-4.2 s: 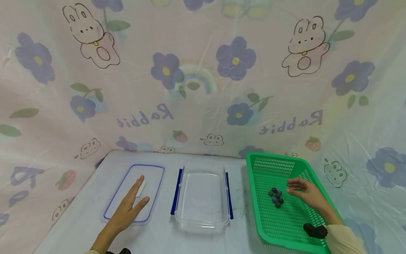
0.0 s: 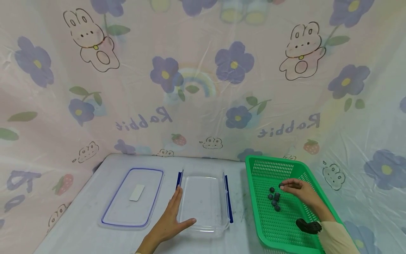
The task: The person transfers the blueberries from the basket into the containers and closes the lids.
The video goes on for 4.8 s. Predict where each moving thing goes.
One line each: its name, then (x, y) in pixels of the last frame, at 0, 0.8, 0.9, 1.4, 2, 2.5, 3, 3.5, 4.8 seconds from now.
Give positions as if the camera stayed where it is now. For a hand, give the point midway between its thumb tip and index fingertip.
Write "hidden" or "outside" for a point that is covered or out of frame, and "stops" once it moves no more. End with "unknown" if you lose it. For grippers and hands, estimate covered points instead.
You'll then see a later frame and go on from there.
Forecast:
dark blueberry: (281, 186) (270, 170) (267, 169) (247, 163) (225, 156) (209, 153) (197, 159) (194, 170) (192, 184)
right hand: (284, 186) (275, 172) (271, 171) (251, 165) (228, 158) (212, 154) (199, 161) (195, 171) (194, 185)

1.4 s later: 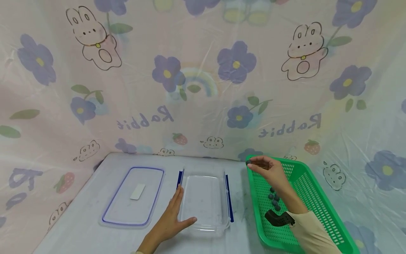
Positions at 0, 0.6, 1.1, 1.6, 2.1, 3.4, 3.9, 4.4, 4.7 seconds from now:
dark blueberry: (248, 162) (226, 156) (211, 152) (199, 159) (195, 169) (193, 184) stops
right hand: (252, 165) (229, 157) (213, 153) (201, 160) (196, 171) (195, 185) (194, 185) (194, 181) (194, 176)

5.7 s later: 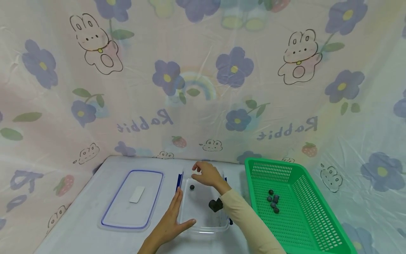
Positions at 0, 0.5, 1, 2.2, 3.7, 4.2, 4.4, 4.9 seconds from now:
right hand: (194, 174) (202, 173) (213, 170) (261, 162) (283, 177) (284, 185) (284, 189) (283, 195)

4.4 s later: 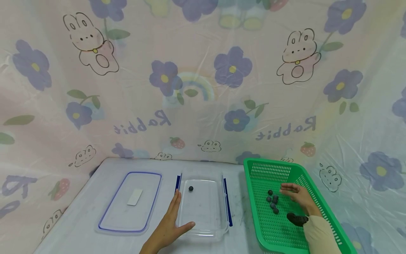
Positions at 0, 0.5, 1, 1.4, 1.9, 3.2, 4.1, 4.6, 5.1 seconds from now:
dark blueberry: (276, 198) (276, 198) (276, 198) (276, 198) (276, 198) (279, 192) (282, 178) (282, 172) (276, 166)
right hand: (283, 190) (283, 195) (280, 196) (279, 197) (279, 197) (281, 191) (284, 178) (284, 172) (279, 166)

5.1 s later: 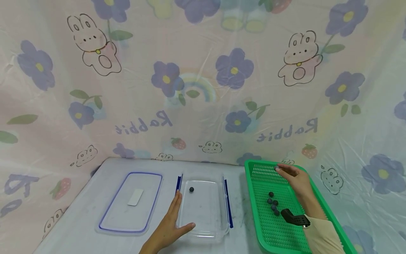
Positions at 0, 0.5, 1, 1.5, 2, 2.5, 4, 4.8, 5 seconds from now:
dark blueberry: (277, 167) (257, 164) (236, 165) (220, 171) (209, 174) (198, 173) (197, 180) (195, 186) (195, 186)
right hand: (280, 167) (260, 165) (238, 166) (222, 172) (210, 175) (200, 174) (198, 181) (196, 187) (197, 188)

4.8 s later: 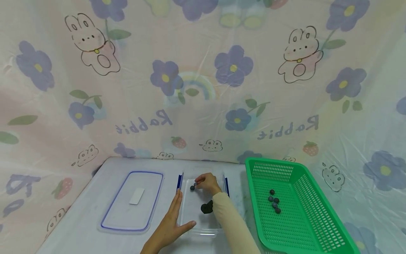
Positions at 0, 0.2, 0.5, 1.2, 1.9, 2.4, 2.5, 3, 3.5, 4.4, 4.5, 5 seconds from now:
right hand: (197, 186) (197, 187) (197, 187) (195, 180) (193, 171) (197, 172) (198, 173) (203, 174) (215, 169) (254, 159) (260, 160) (273, 171)

